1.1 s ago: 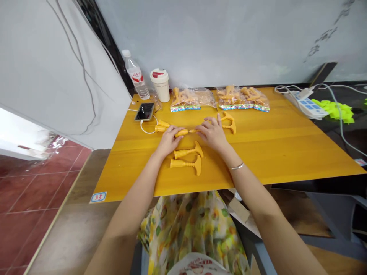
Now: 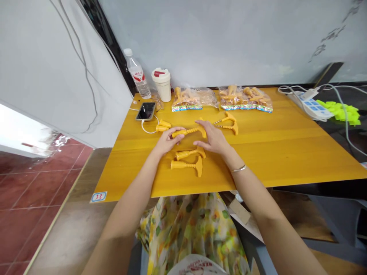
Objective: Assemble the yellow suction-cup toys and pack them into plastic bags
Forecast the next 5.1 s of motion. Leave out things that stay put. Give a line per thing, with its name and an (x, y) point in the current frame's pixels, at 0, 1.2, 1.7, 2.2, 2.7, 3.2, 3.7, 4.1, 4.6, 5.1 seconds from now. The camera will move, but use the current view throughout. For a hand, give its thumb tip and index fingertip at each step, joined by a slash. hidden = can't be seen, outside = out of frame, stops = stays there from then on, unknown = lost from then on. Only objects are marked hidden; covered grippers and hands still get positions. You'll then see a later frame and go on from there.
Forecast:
yellow plastic sleeve: (179, 134) (182, 135) (177, 131) (182, 135) (178, 136) (183, 145) stops
yellow T-handle corkscrew piece: (200, 131) (201, 135) (197, 127) (201, 134) (193, 133) (197, 139) stops
yellow plastic sleeve: (161, 128) (161, 128) (161, 128) (161, 128) (161, 128) (162, 129) (164, 130) (177, 128) stops
yellow T-handle corkscrew piece: (233, 128) (233, 128) (233, 128) (233, 128) (233, 128) (227, 127) (224, 128) (212, 120) (210, 122) (201, 125)
left hand: (186, 135)/(186, 131) (188, 138)/(188, 132) (184, 133)/(183, 128) (189, 137)/(188, 132) (183, 136)/(181, 132) (168, 127)/(168, 126) (163, 134)/(164, 128) (176, 133)/(176, 126) (179, 134)/(178, 127) (180, 133)/(179, 127)
right hand: (194, 139)/(195, 122) (204, 123)/(199, 139) (201, 131)/(196, 120) (202, 121)/(203, 138) (198, 142)/(198, 148) (231, 126)/(230, 122) (227, 128)/(226, 126) (215, 122)/(211, 118) (209, 124)/(205, 120) (198, 133)/(197, 124)

